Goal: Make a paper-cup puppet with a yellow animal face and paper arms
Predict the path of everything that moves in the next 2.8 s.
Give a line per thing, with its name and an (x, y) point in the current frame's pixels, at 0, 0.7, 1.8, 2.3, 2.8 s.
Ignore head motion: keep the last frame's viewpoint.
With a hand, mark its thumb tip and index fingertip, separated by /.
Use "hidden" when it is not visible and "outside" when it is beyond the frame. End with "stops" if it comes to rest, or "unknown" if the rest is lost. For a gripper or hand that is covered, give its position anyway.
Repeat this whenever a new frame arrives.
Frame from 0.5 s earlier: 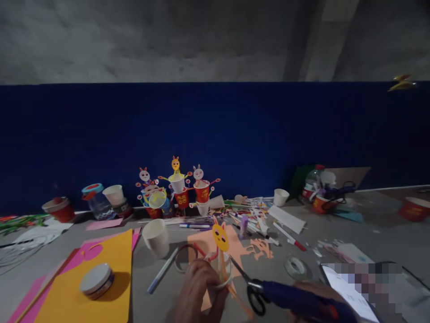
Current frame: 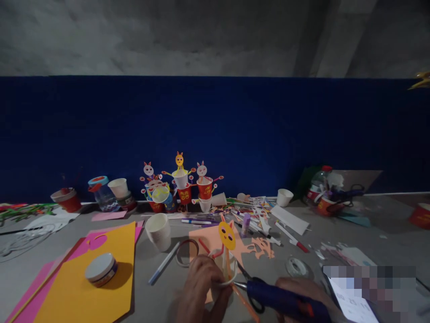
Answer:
right hand: (279, 318)/(280, 318) (274, 315)/(277, 316) (275, 306)/(286, 317) unknown

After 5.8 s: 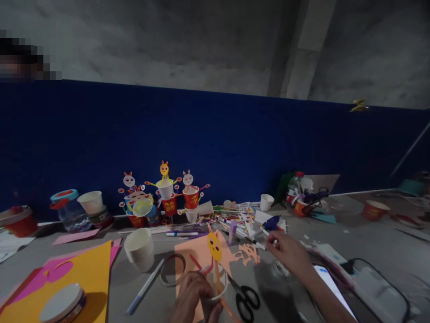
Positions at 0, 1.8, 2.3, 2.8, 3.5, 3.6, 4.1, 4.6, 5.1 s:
white paper-cup puppet with yellow animal face: (216, 279) (232, 299) (231, 299) (227, 294) (214, 276) (213, 278) stops
left hand: (213, 296)/(212, 304) (224, 310)/(232, 322) (228, 312)/(230, 322) (190, 293)/(187, 270) (191, 277)/(204, 259) (190, 272)/(201, 262) (202, 306)/(211, 263) stops

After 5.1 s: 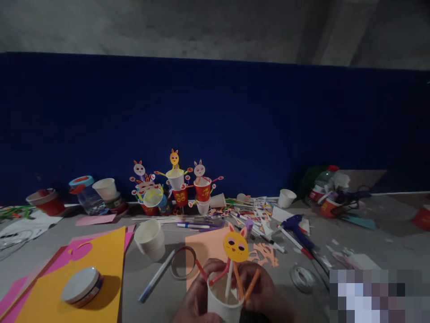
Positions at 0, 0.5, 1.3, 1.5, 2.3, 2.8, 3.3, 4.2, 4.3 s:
white paper-cup puppet with yellow animal face: (226, 288) (226, 290) (227, 290) (227, 290) (230, 289) (233, 295) (232, 293) (228, 289) (229, 289)
left hand: outside/(225, 269) outside/(226, 267) outside/(228, 268) outside/(226, 268) (207, 298)/(217, 279) (210, 300)/(215, 295) (212, 292)/(214, 292) (216, 310)/(225, 285) (216, 314)/(224, 283)
right hand: (245, 313)/(239, 290) (244, 312)/(240, 291) (243, 312)/(239, 290) (244, 310)/(244, 292) (241, 306)/(246, 292) (246, 321)/(248, 298) (243, 317)/(249, 300) (248, 311)/(246, 292) (245, 311)/(246, 291)

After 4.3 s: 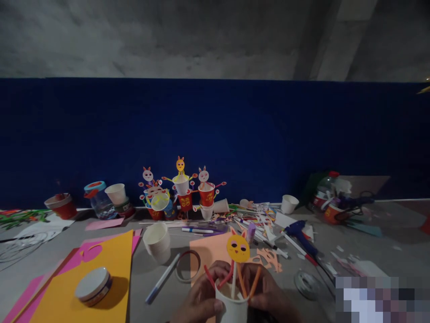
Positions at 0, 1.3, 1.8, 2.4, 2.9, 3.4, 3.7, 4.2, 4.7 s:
white paper-cup puppet with yellow animal face: (233, 287) (233, 301) (234, 301) (233, 291) (231, 289) (231, 286) (227, 278) (230, 282) (227, 287)
left hand: (221, 309)/(228, 281) (233, 279)/(238, 272) (236, 281)/(242, 275) (222, 319)/(234, 282) (221, 316)/(238, 293) (219, 304)/(229, 286) (216, 291)/(216, 277) (220, 294)/(232, 296) (216, 300)/(226, 300)
right hand: (249, 309)/(250, 291) outside/(250, 303) outside/(251, 303) (250, 309)/(251, 293) (248, 306)/(248, 292) (246, 300)/(248, 290) (235, 297)/(241, 293) (231, 308)/(239, 301) (229, 316)/(235, 304)

